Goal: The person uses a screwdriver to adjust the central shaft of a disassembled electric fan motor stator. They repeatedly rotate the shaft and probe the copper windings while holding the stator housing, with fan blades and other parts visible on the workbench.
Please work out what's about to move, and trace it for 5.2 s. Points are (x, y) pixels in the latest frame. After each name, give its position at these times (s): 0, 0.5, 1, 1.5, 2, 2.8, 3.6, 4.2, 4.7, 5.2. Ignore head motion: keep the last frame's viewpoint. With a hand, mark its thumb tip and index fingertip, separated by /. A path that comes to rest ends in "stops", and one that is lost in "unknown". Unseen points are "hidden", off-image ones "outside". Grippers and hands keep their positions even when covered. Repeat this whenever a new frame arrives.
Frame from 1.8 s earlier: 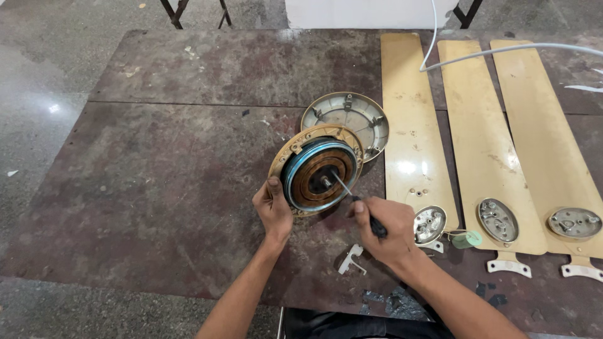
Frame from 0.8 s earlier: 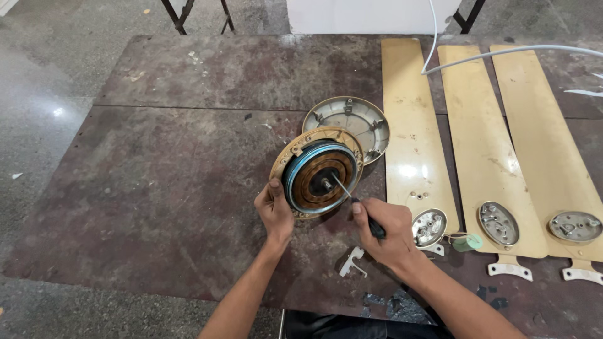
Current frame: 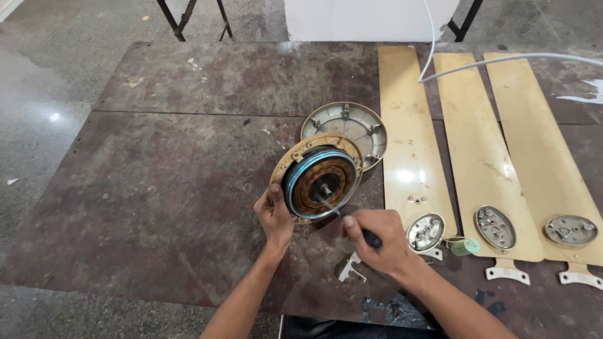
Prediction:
black-handled screwdriver: (350, 222) (358, 209) (346, 222) (355, 215) (355, 213) (349, 220) (349, 220) (359, 214) stops
left hand: (276, 186)/(291, 194) (277, 186)/(292, 191) (277, 185)/(294, 188) (273, 185)/(289, 181) (279, 185)/(294, 192) stops
right hand: (346, 218)/(348, 231) (350, 207)/(356, 220) (342, 222)/(350, 230) (351, 216)/(358, 229) (354, 223)/(360, 234) (348, 217)/(356, 227) (346, 219)/(355, 229) (356, 215)/(358, 229) (351, 215)/(358, 225) (354, 212)/(356, 221)

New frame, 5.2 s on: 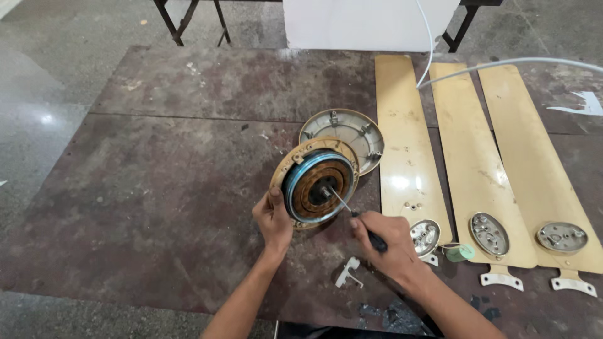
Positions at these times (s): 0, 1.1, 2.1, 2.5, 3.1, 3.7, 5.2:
black-handled screwdriver: (358, 218) (352, 256) (349, 213) (348, 213) (349, 223) (347, 227) (358, 213)
right hand: (352, 217)/(353, 225) (360, 257)/(360, 268) (347, 222)/(347, 226) (344, 220)/(343, 218) (344, 222)/(350, 231) (343, 223)/(348, 234) (352, 219)/(355, 225)

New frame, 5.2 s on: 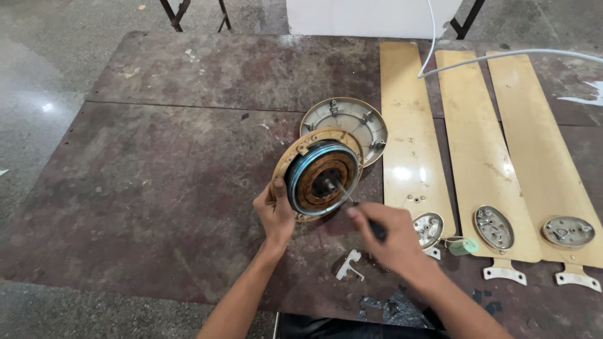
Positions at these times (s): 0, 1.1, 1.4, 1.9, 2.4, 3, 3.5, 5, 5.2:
black-handled screwdriver: (360, 208) (362, 238) (365, 238) (367, 233) (362, 233) (362, 228) (361, 228) (366, 220) (366, 219)
left hand: (279, 184)/(293, 184) (275, 184)/(289, 191) (275, 185)/(290, 188) (275, 184)/(290, 194) (276, 184)/(290, 192) (276, 184)/(287, 201) (277, 185)/(291, 193) (278, 185)/(287, 197) (278, 185)/(290, 184)
right hand: (355, 214)/(357, 219) (369, 231)/(371, 253) (371, 231)/(373, 253) (373, 228)/(372, 247) (363, 232)/(367, 247) (360, 226)/(363, 240) (363, 226)/(364, 240) (365, 223)/(364, 226) (371, 233)/(374, 215)

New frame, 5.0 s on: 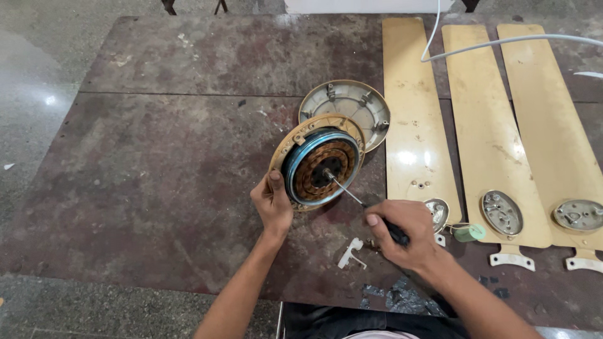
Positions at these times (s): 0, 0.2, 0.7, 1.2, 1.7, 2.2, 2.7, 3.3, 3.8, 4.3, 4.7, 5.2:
black-handled screwdriver: (367, 208) (367, 207) (371, 201) (369, 206) (369, 204) (374, 199) (370, 203) (365, 193) (372, 199) (366, 197) stops
left hand: (276, 172)/(287, 185) (276, 173)/(289, 171) (277, 173)/(291, 174) (276, 173)/(291, 178) (277, 174)/(292, 180) (277, 174)/(292, 174) (280, 175)/(292, 179) (287, 182)/(289, 164) (291, 185)/(288, 159) stops
right hand: (366, 212)/(366, 215) (372, 222)/(375, 204) (375, 218)/(377, 205) (369, 219)/(371, 203) (371, 217)/(377, 204) (387, 224)/(371, 203) (369, 218)/(370, 193) (375, 218)/(366, 181) (373, 213)/(378, 195) (383, 218)/(366, 184) (368, 203)/(364, 190) (357, 198)/(355, 186)

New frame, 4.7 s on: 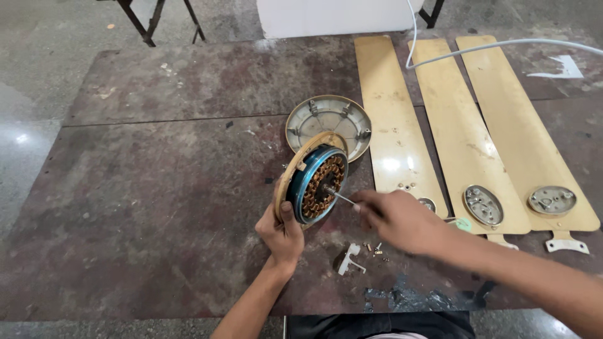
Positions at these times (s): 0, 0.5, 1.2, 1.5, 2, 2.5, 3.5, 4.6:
black-handled screwdriver: (362, 207) (360, 205) (370, 213) (366, 208) (368, 207) (371, 213) stops
left hand: (287, 201)/(280, 175) (285, 203)/(278, 176) (285, 203)/(280, 176) (287, 203)/(281, 175) (282, 201)/(280, 182) (283, 202)/(280, 179) (287, 205)/(281, 178) (298, 207)/(285, 179)
right hand: (362, 212)/(357, 200) (352, 208)/(349, 197) (366, 221)/(365, 201) (393, 229)/(366, 198) (379, 224)/(372, 204) (383, 230)/(369, 201) (368, 225)/(377, 209) (364, 217)/(361, 218)

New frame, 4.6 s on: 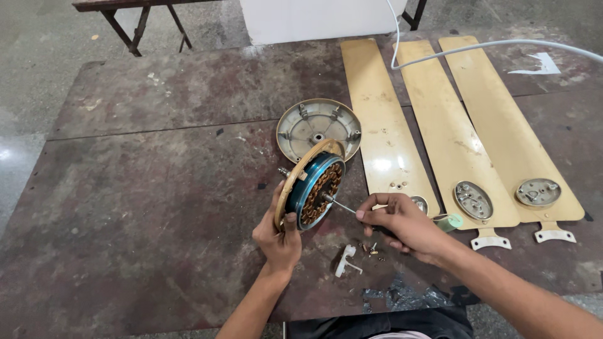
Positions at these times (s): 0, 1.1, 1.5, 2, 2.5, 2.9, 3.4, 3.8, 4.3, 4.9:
black-handled screwdriver: (364, 217) (359, 219) (360, 216) (365, 211) (373, 207) (374, 210) (378, 217) (372, 221) stops
left hand: (294, 210)/(280, 182) (302, 206)/(282, 179) (298, 207)/(278, 180) (297, 205)/(277, 181) (293, 211)/(286, 208) (296, 213)/(286, 210) (294, 212)/(285, 206) (294, 214)/(284, 207) (296, 211)/(281, 198) (304, 211)/(284, 199)
right hand: (360, 217)/(358, 219) (356, 221)/(361, 219) (358, 222)/(360, 215) (372, 231)/(362, 203) (377, 215)/(379, 200) (377, 220)/(377, 209) (379, 228)/(389, 213) (375, 230)/(377, 216) (377, 229)/(383, 212) (374, 224)/(384, 216)

